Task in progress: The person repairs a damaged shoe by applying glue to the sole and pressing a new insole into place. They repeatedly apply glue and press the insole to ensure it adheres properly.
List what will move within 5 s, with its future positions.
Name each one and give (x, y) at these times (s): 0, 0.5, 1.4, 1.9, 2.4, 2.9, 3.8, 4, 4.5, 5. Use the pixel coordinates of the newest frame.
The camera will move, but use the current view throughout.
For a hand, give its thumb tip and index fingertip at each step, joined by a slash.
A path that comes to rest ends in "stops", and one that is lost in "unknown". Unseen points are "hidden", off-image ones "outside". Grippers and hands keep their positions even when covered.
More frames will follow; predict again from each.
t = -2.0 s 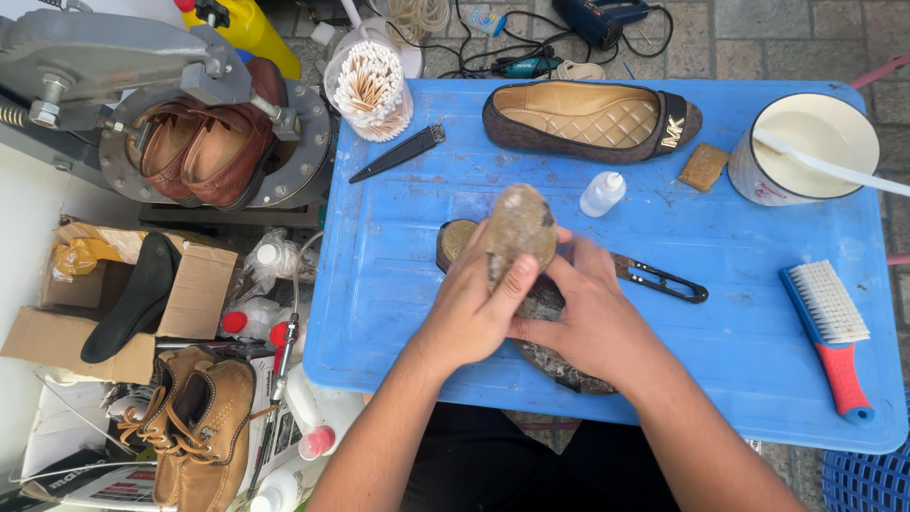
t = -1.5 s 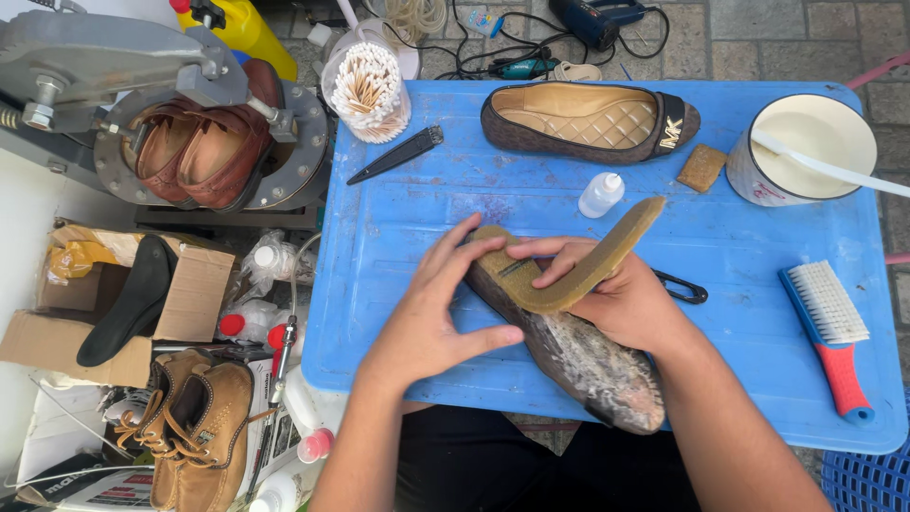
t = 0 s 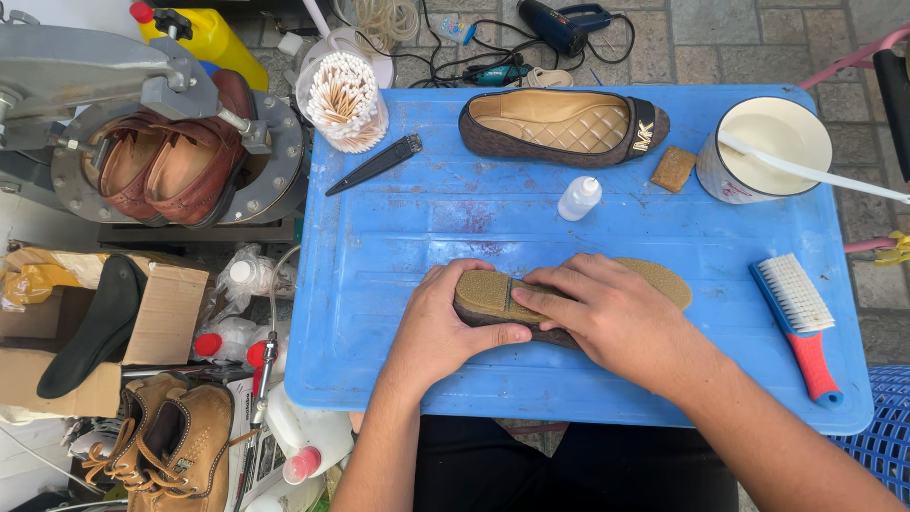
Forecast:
brown flat shoe with peeling tan sole: (566, 302) (562, 302) (549, 303) (525, 320) (514, 336) (509, 339) (518, 345) (517, 353) (506, 340) (519, 319)
left hand: (529, 338)/(487, 268) (530, 336)/(487, 275) (501, 298)/(417, 246) (548, 311)/(529, 275) (528, 319)/(529, 290) (525, 321)/(522, 297) (524, 326)/(473, 297) (525, 315)/(503, 268) (539, 321)/(531, 279) (512, 365)/(518, 294)
right hand: (545, 333)/(517, 293) (535, 312)/(522, 295) (535, 297)/(532, 276) (545, 305)/(536, 270) (547, 300)/(540, 283) (546, 292)/(535, 279) (549, 310)/(545, 297) (543, 328)/(538, 306) (536, 325)/(555, 310) (526, 301)/(510, 306)

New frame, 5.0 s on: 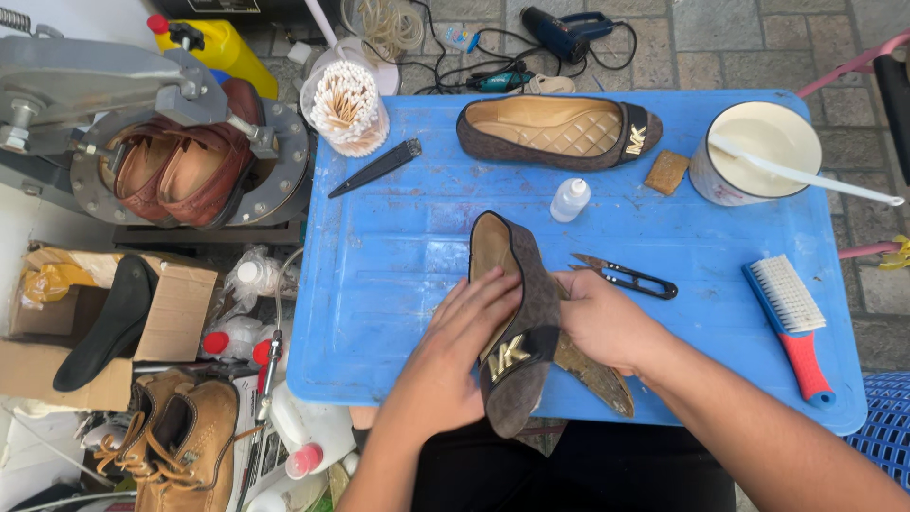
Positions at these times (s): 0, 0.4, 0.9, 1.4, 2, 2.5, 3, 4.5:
brown flat shoe with peeling tan sole: (519, 320) (485, 271) (462, 235) (462, 251) (461, 227) (460, 223) (452, 227) (422, 268)
left hand: (510, 365)/(517, 295) (503, 282)/(496, 272) (472, 250)/(478, 251) (497, 282)/(493, 275) (485, 243)/(486, 242) (485, 244)/(486, 243) (488, 251)/(488, 249) (510, 234)/(471, 255)
right hand: (527, 303)/(512, 308) (514, 290)/(512, 319) (496, 293)/(490, 312) (503, 299)/(493, 315) (488, 285)/(479, 300) (496, 293)/(488, 308) (485, 283)/(483, 302) (503, 320)/(467, 328)

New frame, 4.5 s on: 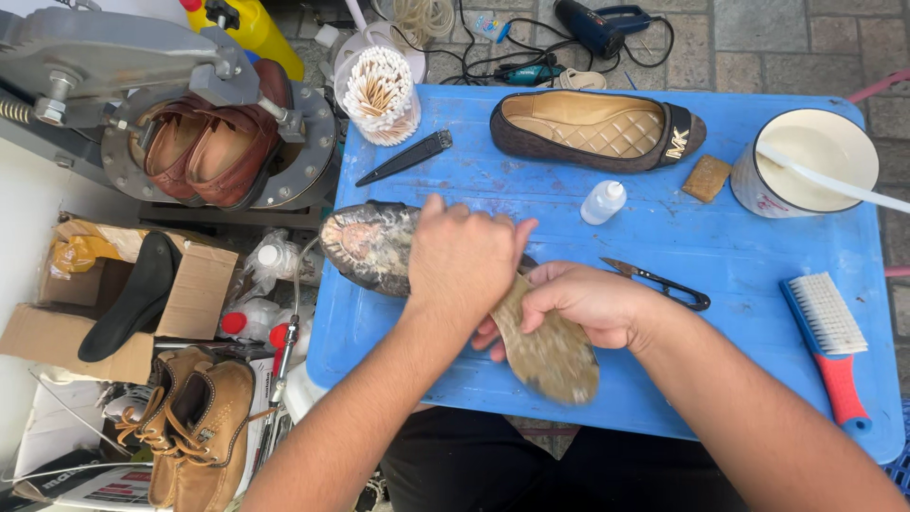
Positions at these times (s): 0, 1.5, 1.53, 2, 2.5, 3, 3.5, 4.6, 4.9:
brown flat shoe with peeling tan sole: (441, 263) (462, 274) (462, 273) (462, 272) (458, 274) (516, 303) (485, 255) (485, 226) (469, 232)
left hand: (531, 230)/(491, 250) (525, 247)/(492, 273) (525, 246)/(491, 273) (526, 243)/(492, 269) (526, 240)/(490, 266) (476, 328)/(414, 331) (513, 291)/(509, 275) (504, 250)/(507, 248) (508, 274)/(511, 259)
right hand: (523, 317)/(485, 325) (485, 314)/(513, 350) (486, 315)/(514, 350) (493, 318)/(515, 350) (500, 323)/(517, 348) (525, 291)/(514, 311) (519, 294)/(527, 321) (501, 307)/(513, 317) (505, 303)/(519, 314)

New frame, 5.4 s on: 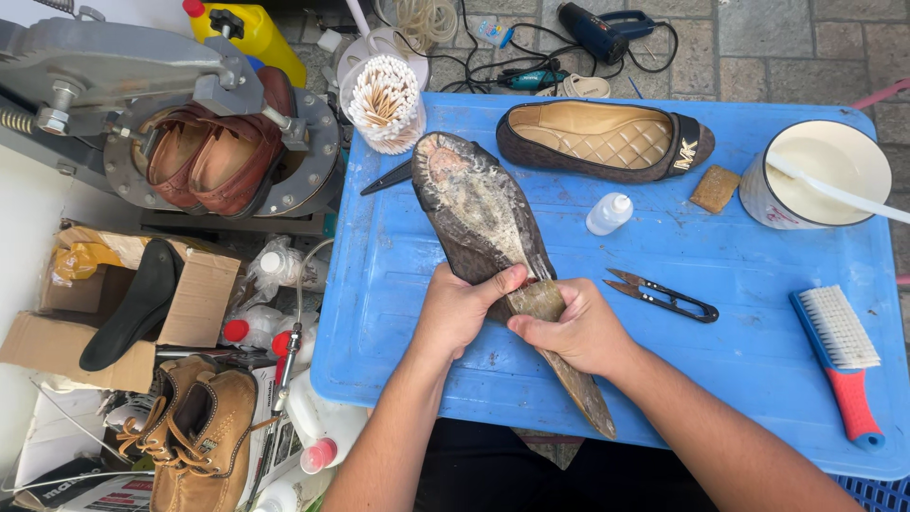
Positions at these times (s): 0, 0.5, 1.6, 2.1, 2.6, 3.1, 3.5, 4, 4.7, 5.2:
brown flat shoe with peeling tan sole: (491, 235) (478, 238) (554, 223) (571, 227) (590, 230) (586, 222) (581, 222) (580, 220) (570, 216) (570, 216)
small clear plastic squeeze bottle: (609, 215) (609, 215) (609, 215) (637, 283) (624, 299) (617, 296) (616, 290) (602, 286) (631, 279) (633, 279)
left hand: (520, 272)/(522, 264) (460, 277)/(414, 285) (550, 286)/(512, 278) (564, 298)/(528, 328) (571, 309)/(536, 331) (568, 308)/(538, 333) (562, 309)/(531, 337) (562, 310)/(534, 335) (551, 308)/(519, 336) (551, 312)/(517, 336)
right hand: (512, 324)/(524, 329) (525, 296)/(509, 327) (599, 230)/(637, 181) (623, 306)/(644, 252) (620, 320)/(628, 276) (616, 321)/(608, 270) (612, 313)/(601, 265) (602, 312)/(588, 266) (626, 309)/(613, 267) (628, 311)/(616, 268)

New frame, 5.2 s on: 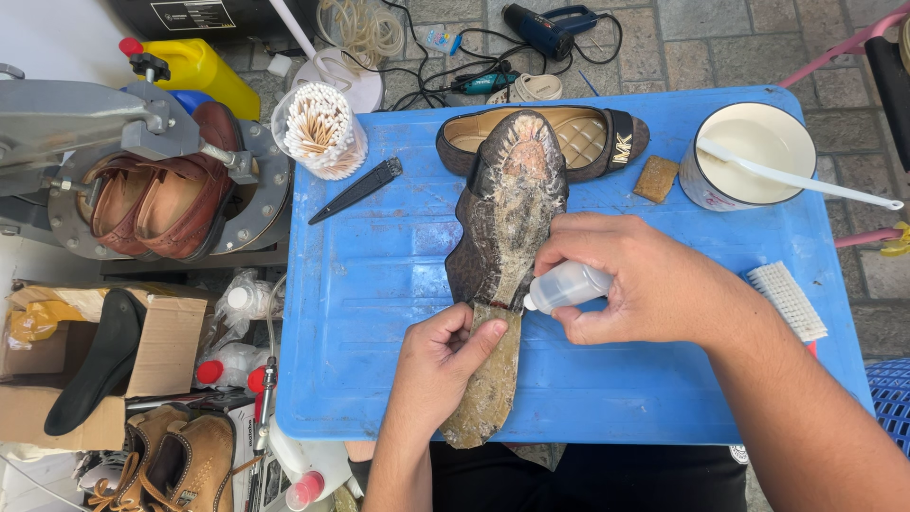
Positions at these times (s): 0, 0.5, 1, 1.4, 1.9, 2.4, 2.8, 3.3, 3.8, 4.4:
brown flat shoe with peeling tan sole: (509, 228) (506, 229) (504, 229) (504, 230) (510, 234) (484, 230) (471, 248) (452, 265) (463, 238) (464, 237)
small clear plastic squeeze bottle: (569, 287) (540, 289) (534, 292) (555, 289) (610, 270) (596, 241) stops
left hand: (500, 325)/(470, 353) (502, 327)/(474, 354) (502, 328)/(473, 353) (496, 328)/(467, 354) (491, 314)/(469, 352) (472, 303)/(476, 323) (476, 318)/(491, 331) (470, 337)/(501, 340) (503, 322)/(512, 342) (514, 336)/(513, 349)
right hand: (564, 322)/(546, 280) (533, 320)/(524, 276) (522, 324)/(520, 277) (543, 324)/(543, 282) (607, 300)/(606, 251) (595, 257)/(630, 193) (477, 301)/(486, 261) (474, 318)/(472, 297) (480, 289)/(482, 279) (477, 278)/(475, 270)

